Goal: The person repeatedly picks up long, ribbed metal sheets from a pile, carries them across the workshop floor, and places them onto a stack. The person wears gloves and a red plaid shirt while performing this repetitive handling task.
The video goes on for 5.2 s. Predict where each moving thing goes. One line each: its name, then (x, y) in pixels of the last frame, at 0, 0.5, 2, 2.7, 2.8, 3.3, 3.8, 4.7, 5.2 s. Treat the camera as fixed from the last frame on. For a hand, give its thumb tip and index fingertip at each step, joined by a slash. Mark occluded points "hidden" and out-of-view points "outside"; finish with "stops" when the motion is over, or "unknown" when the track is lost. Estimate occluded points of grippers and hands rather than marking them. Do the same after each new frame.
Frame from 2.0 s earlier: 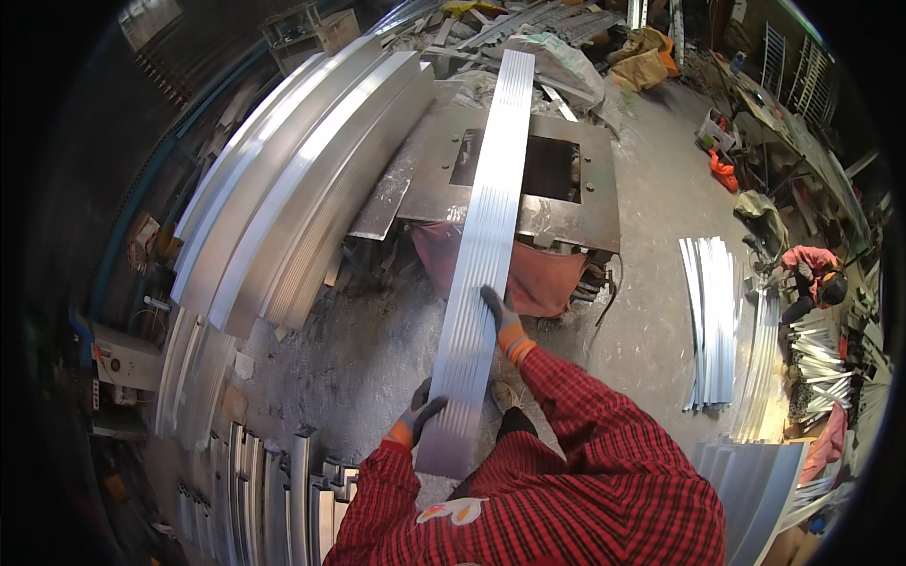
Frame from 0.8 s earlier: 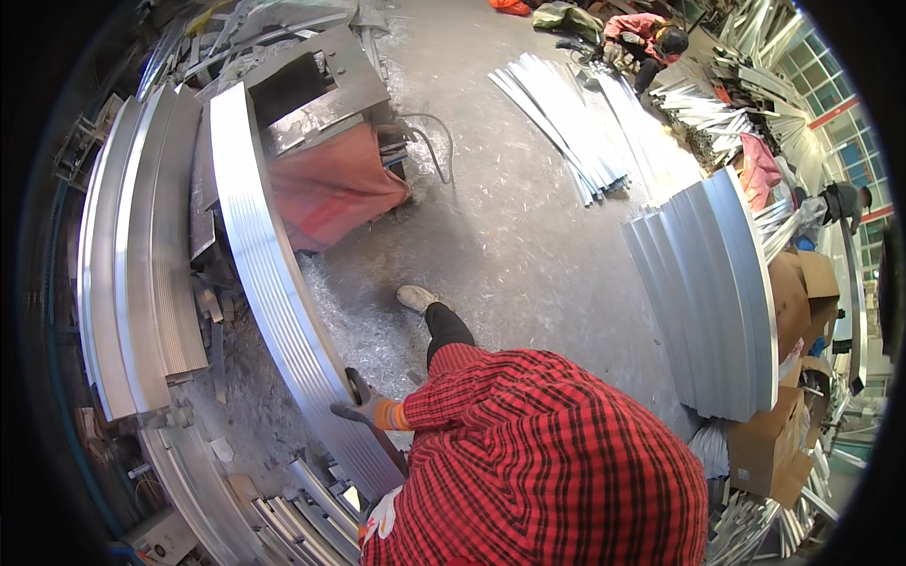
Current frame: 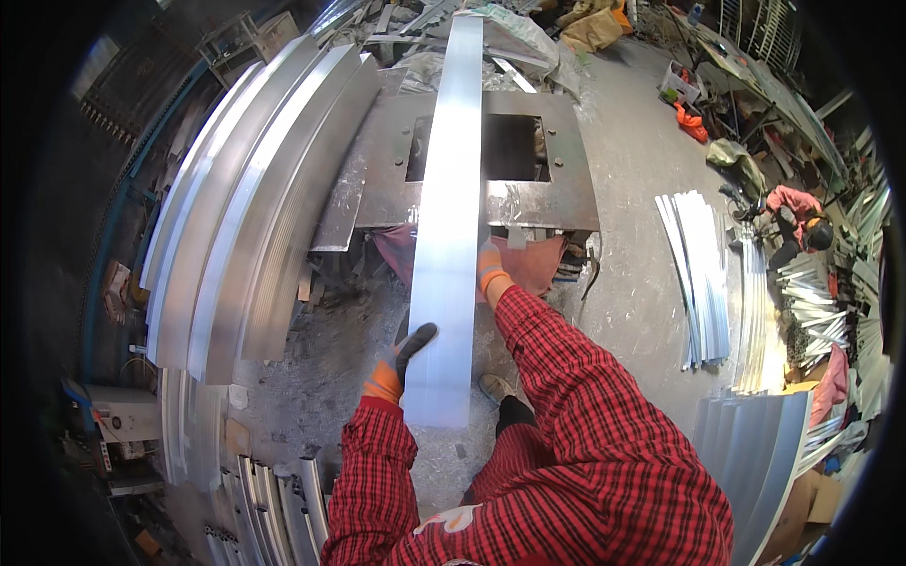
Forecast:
long ribbed aluminum profile: (450, 219) (439, 241) (458, 180) (450, 320) (447, 333) (444, 328) (457, 195) (450, 360) (450, 394)
left hand: (426, 327)/(435, 328) (424, 405)/(416, 375) (438, 265)/(449, 265) (435, 499)/(419, 458) (434, 520)/(417, 481) (413, 539)/(406, 508) (454, 291)/(459, 293) (439, 529)/(418, 491) (439, 565)/(413, 528)
right hand: (465, 233)/(466, 244) (451, 234)/(437, 247) (487, 183)/(477, 190) (470, 355)/(469, 345) (465, 393)/(468, 374) (476, 414)/(452, 416) (492, 185)/(463, 195) (463, 395)/(453, 392) (482, 315)/(476, 293)

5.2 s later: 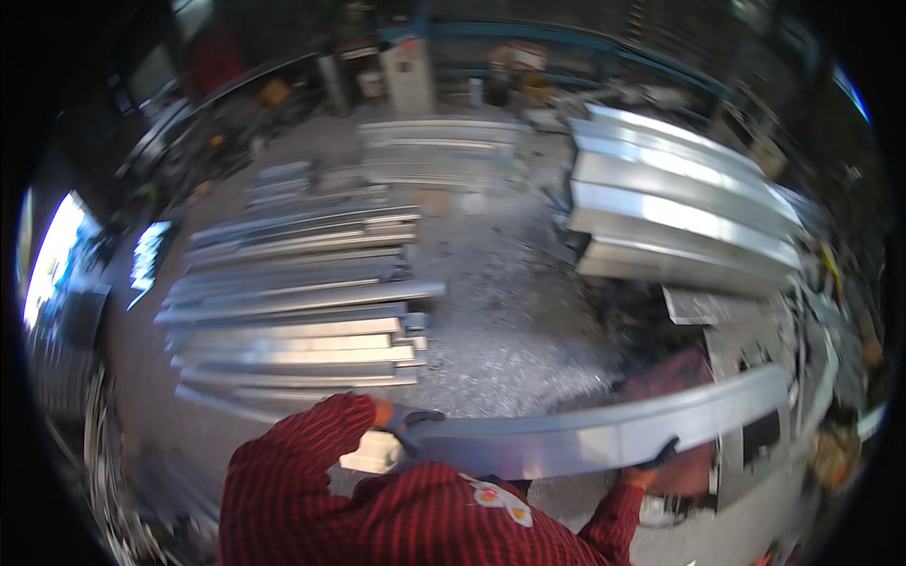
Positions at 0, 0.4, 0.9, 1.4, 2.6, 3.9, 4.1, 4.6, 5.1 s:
long ribbed aluminum profile: (602, 439) (680, 400) (448, 371) (571, 462) (669, 421) (720, 398) (704, 400) (630, 411) (686, 400)
left hand: (407, 456)/(436, 422) (506, 444)/(504, 417) (500, 355)/(513, 287) (485, 461)/(495, 445) (547, 451)/(554, 420) (681, 408)/(667, 404) (644, 416)/(637, 404) (458, 414)/(453, 413) (578, 430)/(579, 415)
right hand: (652, 444)/(662, 434) (660, 378)/(692, 343) (536, 463)/(546, 398) (613, 481)/(599, 444) (680, 429)/(662, 420) (750, 396)/(736, 388) (725, 404)/(711, 397) (566, 438)/(571, 434) (651, 416)/(654, 414)

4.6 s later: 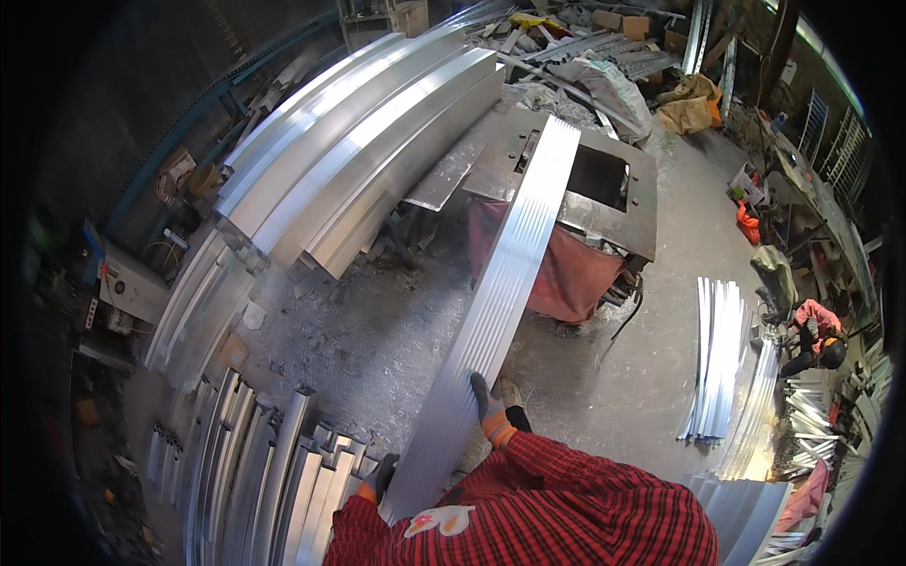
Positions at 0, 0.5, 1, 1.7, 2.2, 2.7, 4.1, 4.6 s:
long ribbed aluminum profile: (495, 304) (522, 246) (560, 205) (511, 314) (535, 246) (550, 208) (548, 224) (542, 223)
left hand: (399, 461)/(402, 460) (462, 382)/(458, 363) (520, 270)/(514, 269) (421, 499)/(410, 457) (474, 381)/(467, 363) (524, 267)/(515, 275) (496, 325)/(489, 312) (498, 329)/(488, 311)
right hand: (478, 382)/(481, 370) (514, 287)/(518, 280) (573, 172)/(575, 174) (504, 371)/(487, 379) (539, 273)/(534, 268) (541, 160)/(554, 139) (541, 244)/(539, 238) (544, 181)/(565, 162)

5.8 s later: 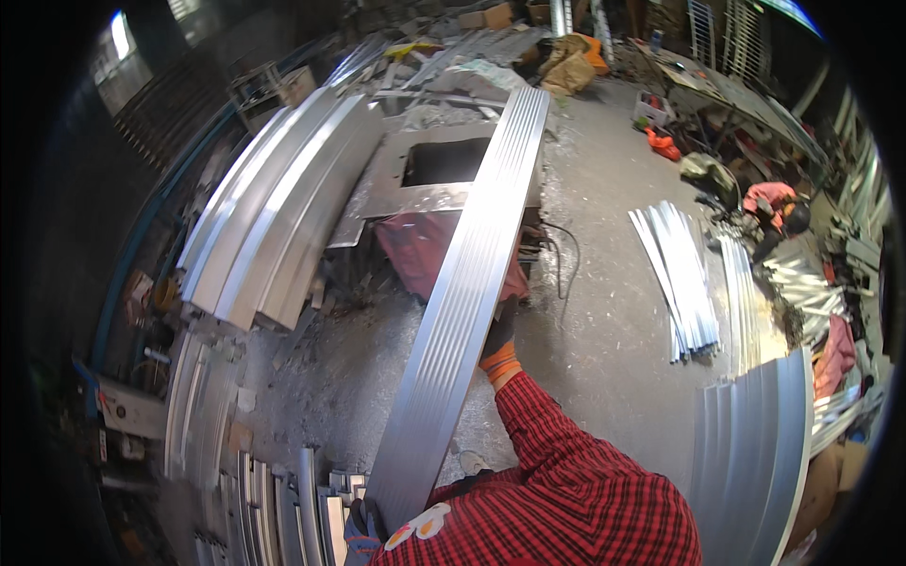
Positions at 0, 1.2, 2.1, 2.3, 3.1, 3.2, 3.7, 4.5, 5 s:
long ribbed aluminum profile: (467, 290) (738, 438) (774, 471) (769, 465) (778, 460) (781, 457) (782, 408) stops
left hand: (366, 498)/(344, 483) (630, 266)/(613, 248) (792, 334)/(789, 329) (787, 336)/(786, 332) (775, 354)/(769, 349) (779, 354)/(774, 351) (751, 359)/(742, 355) (524, 460)/(521, 465) (532, 516)/(525, 519)
right hand: (513, 299)/(472, 289) (728, 435)/(724, 417) (747, 518)/(746, 513) (740, 504)/(741, 503) (747, 515)/(746, 513) (748, 516)/(747, 513) (737, 518)/(729, 512) (691, 379)/(682, 383) (573, 387)/(574, 390)

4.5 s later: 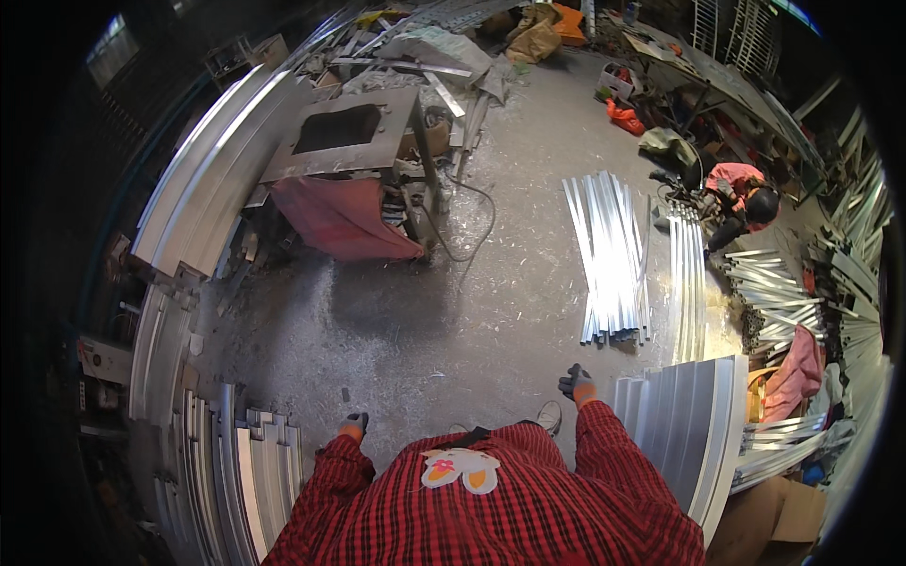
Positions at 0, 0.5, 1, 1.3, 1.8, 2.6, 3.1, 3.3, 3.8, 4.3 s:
long ribbed aluminum profile: (215, 163) (215, 163) (215, 163) (215, 163) (192, 174) (251, 194) (285, 183) (311, 186) (315, 214) (288, 270)
left hand: (370, 412)/(371, 417) (385, 471)/(383, 474) (272, 361)/(273, 369) (175, 307)/(179, 309) (150, 262)/(158, 271) (197, 279)/(200, 287) (216, 281)/(221, 277) (229, 263)/(243, 268) (228, 303)/(248, 305) (220, 407)/(235, 396)
right hand: (575, 366)/(566, 369) (425, 349)/(432, 353) (367, 283)/(374, 292) (367, 285)/(372, 294) (333, 291)/(341, 289) (233, 140)/(229, 151) (262, 169)/(268, 168) (288, 170)/(293, 169) (289, 200)/(304, 199) (267, 289)/(281, 284)

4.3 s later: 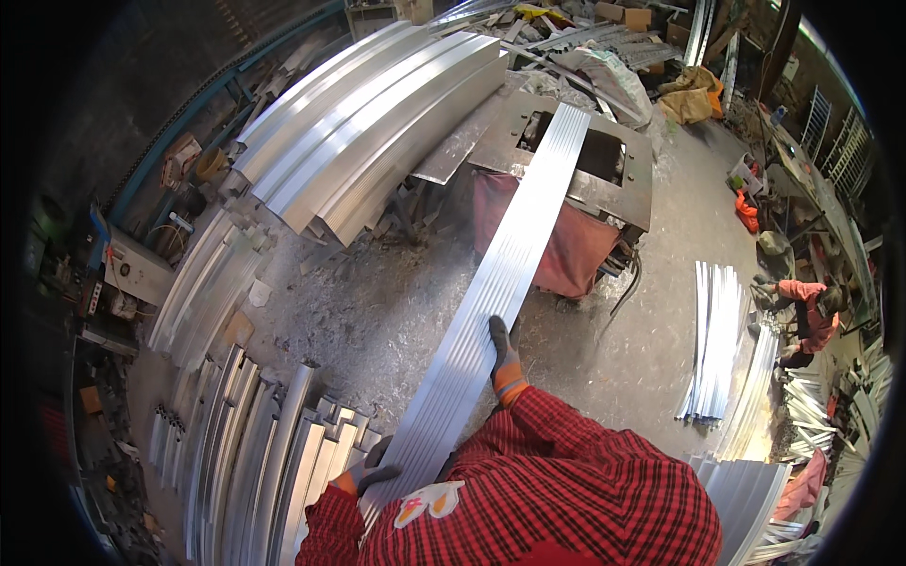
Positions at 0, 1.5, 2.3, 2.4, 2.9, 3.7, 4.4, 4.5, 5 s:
long ribbed aluminum profile: (495, 290) (515, 247) (542, 217) (544, 203) (544, 199) (506, 269) (563, 188) (567, 185) (535, 250)
left hand: (400, 471)/(393, 439) (438, 398)/(434, 373) (484, 326)/(470, 310) (505, 280)/(492, 274) (510, 263)/(499, 262) (405, 446)/(398, 417) (540, 216)/(540, 229) (545, 209)/(545, 224) (476, 372)/(460, 345)
right hand: (498, 322)/(500, 312) (509, 286)/(517, 279) (549, 218)/(543, 219) (565, 184)/(556, 185) (567, 183)/(562, 181) (496, 338)/(486, 344) (576, 189)/(563, 193) (583, 184)/(570, 189) (552, 235)/(531, 238)

